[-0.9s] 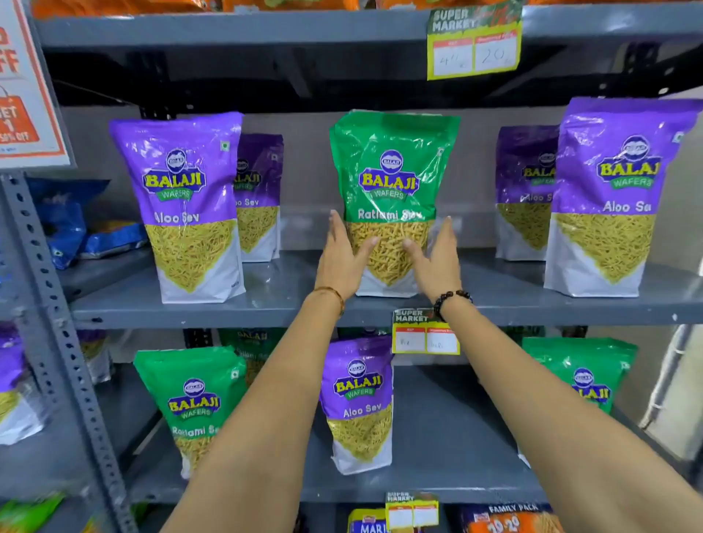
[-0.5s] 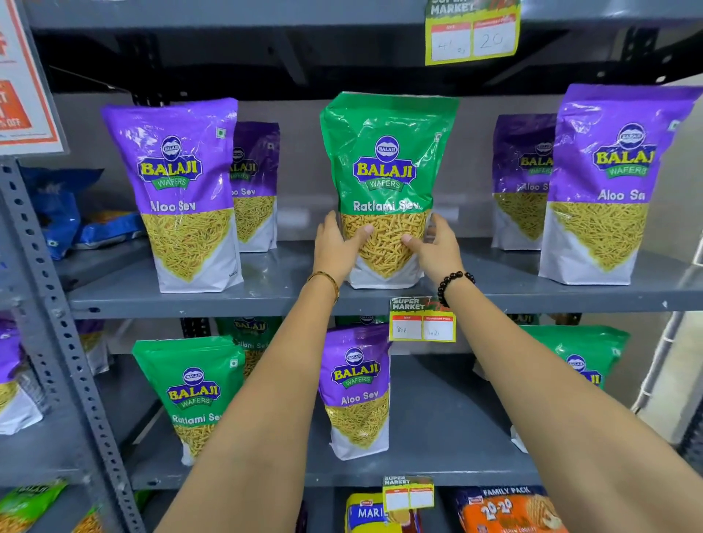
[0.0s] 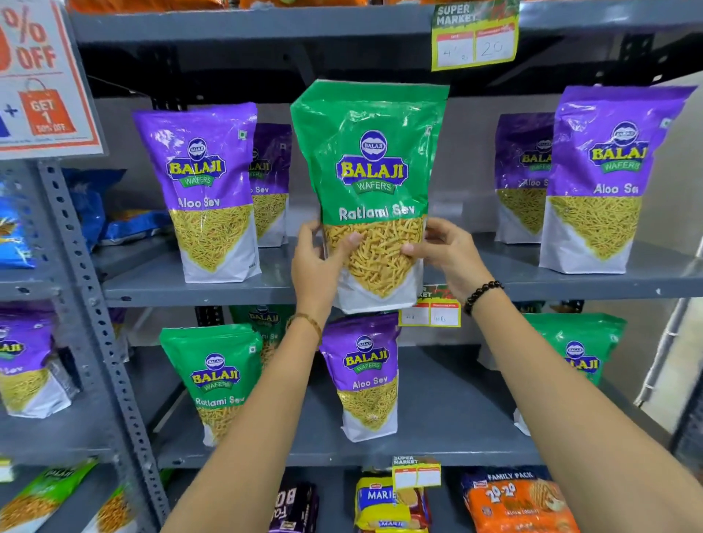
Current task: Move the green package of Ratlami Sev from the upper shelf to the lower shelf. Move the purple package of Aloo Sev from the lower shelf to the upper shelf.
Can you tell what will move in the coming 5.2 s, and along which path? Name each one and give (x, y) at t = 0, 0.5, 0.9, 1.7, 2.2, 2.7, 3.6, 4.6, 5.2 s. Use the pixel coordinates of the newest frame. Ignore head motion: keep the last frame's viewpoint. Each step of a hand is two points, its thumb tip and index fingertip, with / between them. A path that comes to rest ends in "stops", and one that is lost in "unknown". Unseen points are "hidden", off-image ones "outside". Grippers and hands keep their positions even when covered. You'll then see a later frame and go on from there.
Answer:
green Ratlami Sev package: (372, 196) (411, 369) (450, 385) (462, 368) (457, 374) stops
purple Aloo Sev package: (366, 376) (366, 376) (366, 376) (366, 376) (366, 376) (369, 346) (307, 344) (393, 197) (393, 195)
left hand: (361, 232)/(336, 220) (401, 400)/(374, 359) (435, 424)/(422, 392) (435, 415)/(410, 389) (362, 417)/(336, 408) (344, 395)/(340, 391) (282, 325)/(283, 320) (365, 199)/(368, 201) (383, 269)/(367, 250)
right hand: (400, 251)/(405, 228) (436, 413)/(433, 363) (470, 435)/(468, 404) (459, 428)/(478, 419) (390, 409)/(406, 392) (383, 392)/(387, 377) (337, 338)/(344, 326) (418, 213)/(424, 209) (405, 274)/(409, 252)

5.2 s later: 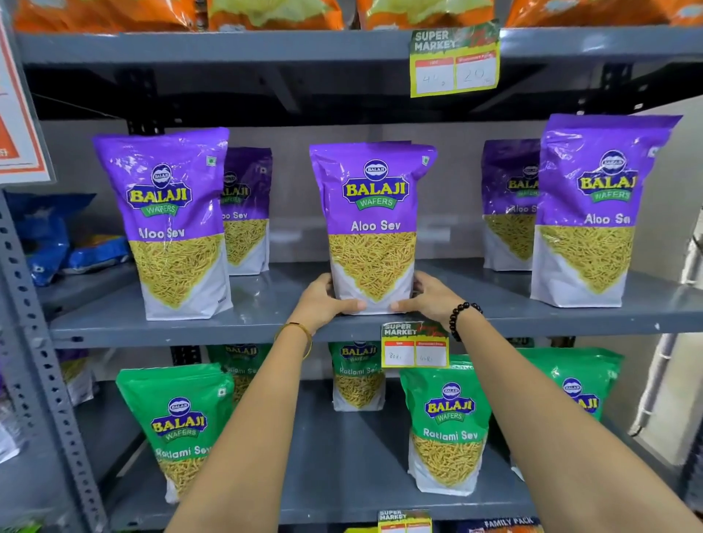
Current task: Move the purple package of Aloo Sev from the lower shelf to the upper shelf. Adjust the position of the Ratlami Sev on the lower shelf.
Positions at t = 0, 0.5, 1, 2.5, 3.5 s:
green Ratlami Sev package: (447, 426) (447, 426) (447, 426) (436, 415) (357, 415)
purple Aloo Sev package: (372, 226) (371, 227) (371, 227) (367, 248) (367, 248)
left hand: (365, 304)/(348, 282) (357, 309)/(342, 286) (360, 310)/(343, 285) (415, 458)/(400, 438) (348, 480)/(329, 464)
right hand: (388, 309)/(393, 283) (388, 310)/(392, 287) (390, 310)/(393, 287) (449, 439)/(466, 431) (374, 483)/(382, 461)

